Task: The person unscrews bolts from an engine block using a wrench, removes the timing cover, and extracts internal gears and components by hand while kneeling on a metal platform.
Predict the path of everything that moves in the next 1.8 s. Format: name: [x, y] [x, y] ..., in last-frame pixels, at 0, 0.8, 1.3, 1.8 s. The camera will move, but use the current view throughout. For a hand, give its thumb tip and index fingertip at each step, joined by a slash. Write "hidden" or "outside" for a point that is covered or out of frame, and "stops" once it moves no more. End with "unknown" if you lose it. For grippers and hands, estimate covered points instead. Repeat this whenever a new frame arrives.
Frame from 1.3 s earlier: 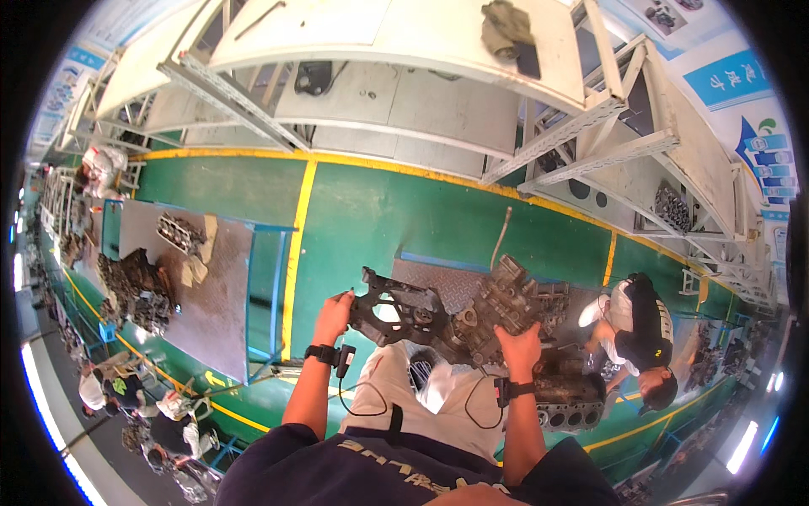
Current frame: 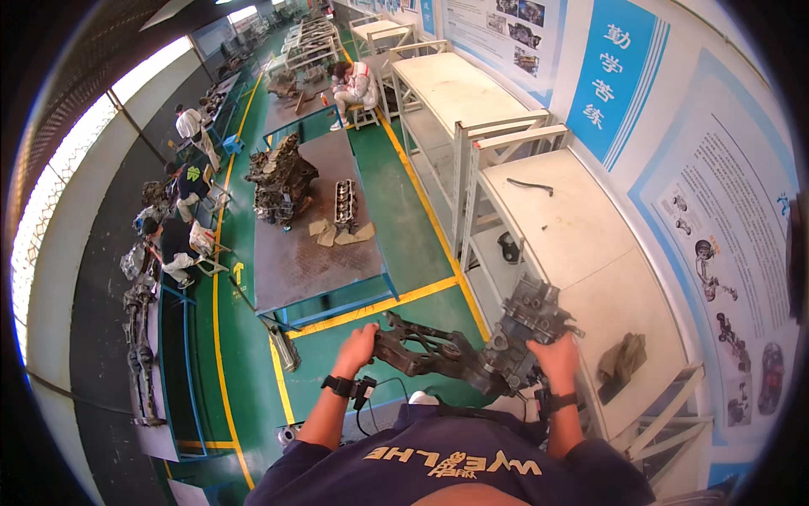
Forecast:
metal timing gear housing with attached pump: [483, 357] [601, 345] [605, 315] [591, 322]
left hand: [376, 329]/[376, 335] [507, 297]/[504, 320] [534, 246]/[525, 270] [521, 256]/[514, 273]
right hand: [535, 347]/[562, 342] [647, 324]/[665, 330] [642, 281]/[655, 290] [623, 284]/[634, 285]

